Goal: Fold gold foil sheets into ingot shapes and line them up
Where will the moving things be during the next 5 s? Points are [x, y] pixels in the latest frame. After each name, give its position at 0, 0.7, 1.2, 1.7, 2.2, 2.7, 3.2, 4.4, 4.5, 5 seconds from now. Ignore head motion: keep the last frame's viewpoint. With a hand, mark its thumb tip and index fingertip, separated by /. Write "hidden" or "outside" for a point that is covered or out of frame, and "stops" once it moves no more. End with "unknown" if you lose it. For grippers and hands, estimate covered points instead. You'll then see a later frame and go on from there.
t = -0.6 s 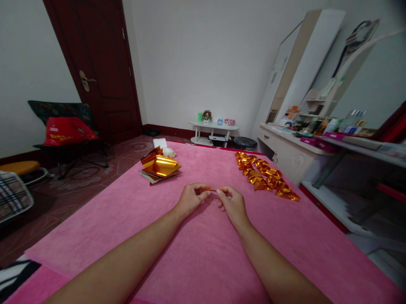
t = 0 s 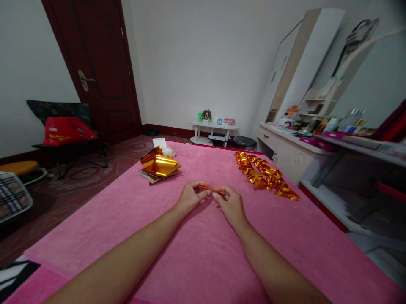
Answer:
left hand: [211, 192]/[210, 187] [204, 190]/[210, 187] [208, 194]/[211, 189] [206, 192]/[203, 197] [207, 188]/[200, 195] [208, 188]/[201, 196] [208, 185]/[205, 196] stops
right hand: [215, 193]/[215, 193] [215, 194]/[214, 191] [219, 195]/[216, 192] [222, 192]/[218, 193] [218, 191]/[218, 197] [220, 188]/[221, 195] stops

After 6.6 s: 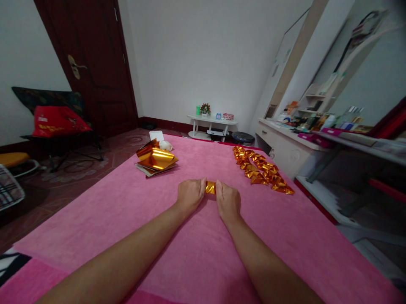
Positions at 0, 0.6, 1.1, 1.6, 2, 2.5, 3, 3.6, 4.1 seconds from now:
folded gold foil ingot: [211, 187] [268, 194] [288, 194] [283, 195] stops
gold foil sheet with white back: [160, 158] [160, 158] [160, 158] [160, 158] [159, 159] [160, 159] [161, 160] [201, 183] [191, 204]
left hand: [205, 179]/[201, 189] [207, 179]/[203, 192] [208, 179]/[203, 192] [200, 189]/[199, 195] [150, 158]/[151, 160] [159, 168]/[158, 169] [160, 170]/[160, 170] [197, 151]/[193, 157] [202, 181]/[203, 182]
right hand: [218, 183]/[216, 191] [280, 192]/[276, 189] [296, 195]/[296, 188] [206, 192]/[201, 193] [206, 192]/[202, 193] [207, 192]/[202, 193] [207, 192]/[202, 193] [215, 181]/[214, 175] [208, 194]/[202, 177]

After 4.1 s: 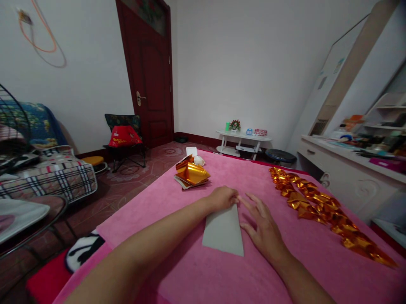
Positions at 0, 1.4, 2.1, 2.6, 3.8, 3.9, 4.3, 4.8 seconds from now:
gold foil sheet with white back: [224, 226] [232, 229] [236, 204] [239, 200] [245, 207] [244, 207] [240, 202] [242, 204]
left hand: [237, 203]/[238, 204] [228, 232]/[224, 224] [234, 206]/[228, 204] [236, 194]/[231, 201] [241, 199]/[240, 202] [239, 197]/[239, 200] [233, 191]/[233, 194] [235, 194]/[234, 196]
right hand: [245, 220]/[240, 199] [249, 233]/[253, 236] [247, 202]/[248, 205] [256, 197]/[251, 201] [260, 200]/[259, 202] [259, 200]/[257, 201] [256, 201]/[254, 200] [258, 200]/[261, 204]

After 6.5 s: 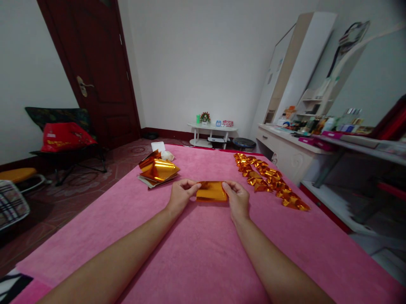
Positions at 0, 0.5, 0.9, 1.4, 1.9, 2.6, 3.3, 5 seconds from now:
gold foil sheet with white back: [211, 192] [211, 191] [211, 191] [211, 191] [210, 193] [211, 193] [211, 196] [216, 202]
right hand: [224, 183]/[225, 183] [225, 183]/[224, 183] [224, 183]/[224, 183] [224, 184]/[224, 183] [224, 184]/[224, 185] [223, 185]/[223, 188] [224, 185]/[222, 188] [187, 206]/[200, 183]

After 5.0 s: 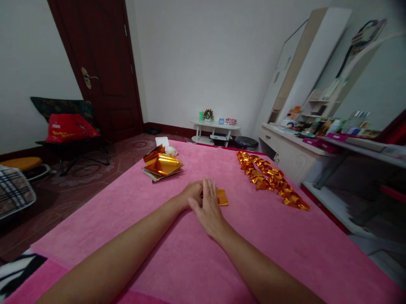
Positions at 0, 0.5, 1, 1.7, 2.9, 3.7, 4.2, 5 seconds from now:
gold foil sheet with white back: [219, 197] [212, 197] [214, 199] [216, 181] [212, 172] [229, 170] [214, 174] [206, 170]
right hand: [191, 199]/[204, 178] [214, 201]/[220, 185] [219, 188]/[222, 184] [225, 177]/[226, 178] [218, 179]/[214, 187] [231, 179]/[229, 185] [220, 182]/[219, 190] [226, 177]/[222, 185]

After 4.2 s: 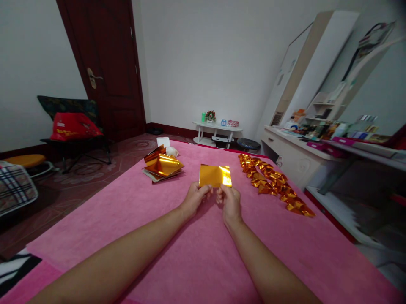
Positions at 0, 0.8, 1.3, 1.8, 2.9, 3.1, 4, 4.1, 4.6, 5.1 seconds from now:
gold foil sheet with white back: [215, 177] [207, 173] [207, 175] [223, 174] [216, 191] stops
left hand: [213, 185]/[212, 195] [203, 181]/[201, 189] [212, 183]/[210, 193] [197, 173]/[201, 187] [210, 183]/[211, 185] [208, 180]/[208, 183] [210, 182]/[210, 184] [210, 182]/[210, 184] [211, 184]/[211, 185] [209, 183]/[208, 188]
right hand: [221, 185]/[219, 194] [227, 180]/[224, 189] [216, 184]/[214, 193] [232, 181]/[231, 189] [225, 183]/[223, 183] [225, 183]/[222, 185] [225, 183]/[222, 186] [225, 183]/[222, 186] [225, 182]/[225, 189] [223, 182]/[221, 186]

